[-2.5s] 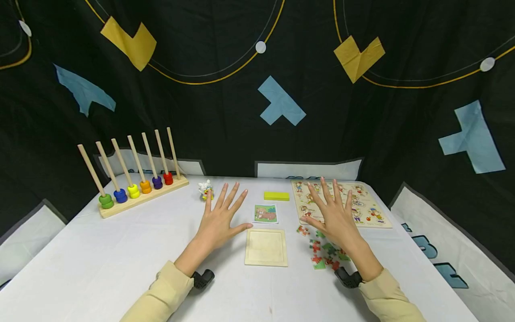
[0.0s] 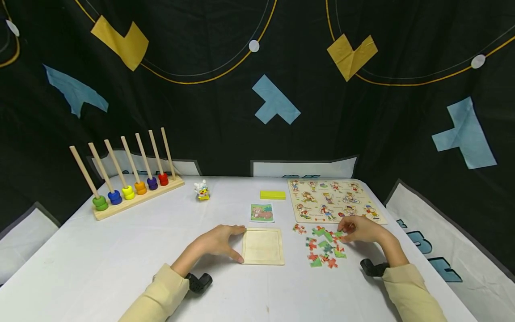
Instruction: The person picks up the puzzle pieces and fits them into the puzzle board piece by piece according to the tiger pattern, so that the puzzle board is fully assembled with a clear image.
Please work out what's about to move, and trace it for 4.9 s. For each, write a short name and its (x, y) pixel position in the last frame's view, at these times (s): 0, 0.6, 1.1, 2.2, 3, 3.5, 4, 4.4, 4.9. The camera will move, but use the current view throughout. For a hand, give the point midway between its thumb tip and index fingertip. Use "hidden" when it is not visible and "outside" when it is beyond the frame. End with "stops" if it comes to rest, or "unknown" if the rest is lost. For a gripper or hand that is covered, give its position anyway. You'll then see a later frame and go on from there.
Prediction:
green and orange corner puzzle piece: (340, 235) (341, 234) (336, 225) (284, 230) (257, 235) (252, 236) stops
right hand: (332, 235) (333, 231) (327, 222) (277, 225) (251, 230) (247, 231) stops

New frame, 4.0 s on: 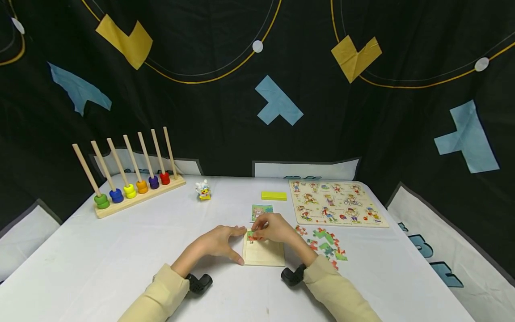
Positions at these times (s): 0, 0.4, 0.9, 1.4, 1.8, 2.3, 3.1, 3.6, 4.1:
right hand: (247, 232) (248, 235) (247, 234) (267, 223) (296, 219) (315, 227) (311, 233) stops

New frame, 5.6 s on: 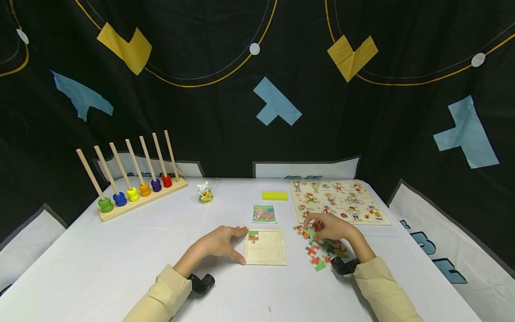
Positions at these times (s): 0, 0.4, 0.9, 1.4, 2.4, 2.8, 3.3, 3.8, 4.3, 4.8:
green edge puzzle piece: (311, 233) (307, 231) (297, 227) (285, 229) (264, 234) stops
right hand: (303, 233) (299, 228) (290, 224) (279, 225) (260, 231) (259, 231) (259, 232) (260, 235) stops

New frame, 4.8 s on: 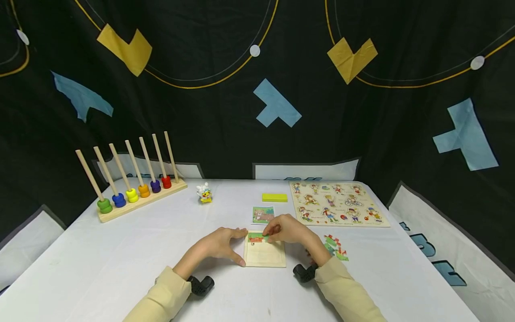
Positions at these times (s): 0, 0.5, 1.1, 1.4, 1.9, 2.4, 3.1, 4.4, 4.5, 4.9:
green and blue corner puzzle piece: hidden hidden (327, 249) (327, 249) (326, 248) (327, 248) (323, 240) (283, 232) (279, 234) (274, 236)
right hand: (260, 237) (267, 235) (291, 236) (305, 239) (320, 247) (320, 247) (314, 234) (276, 227) (273, 227) (269, 230)

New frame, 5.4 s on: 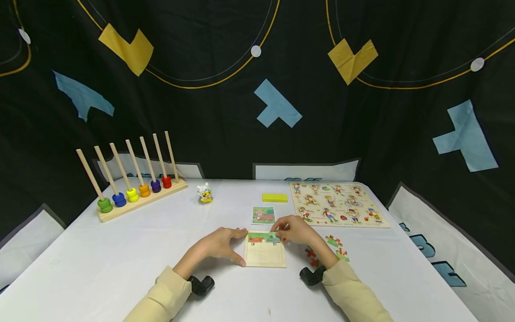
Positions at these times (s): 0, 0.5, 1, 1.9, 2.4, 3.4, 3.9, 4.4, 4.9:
right hand: (268, 232) (265, 236) (266, 238) (267, 239) (274, 230) (292, 231) stops

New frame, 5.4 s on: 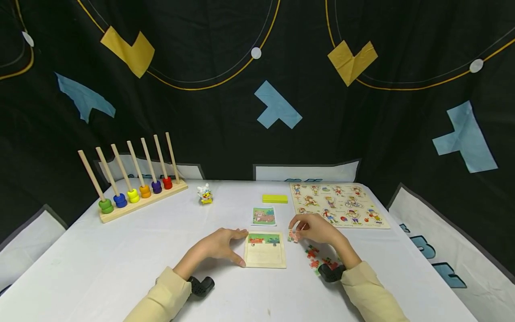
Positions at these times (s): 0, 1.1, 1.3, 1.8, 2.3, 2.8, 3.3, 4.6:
orange and pink puzzle piece: (293, 236) (258, 245) (255, 245) stops
right hand: (286, 230) (252, 240) (249, 241) (247, 241) (248, 245) (247, 246) (247, 246) (282, 240)

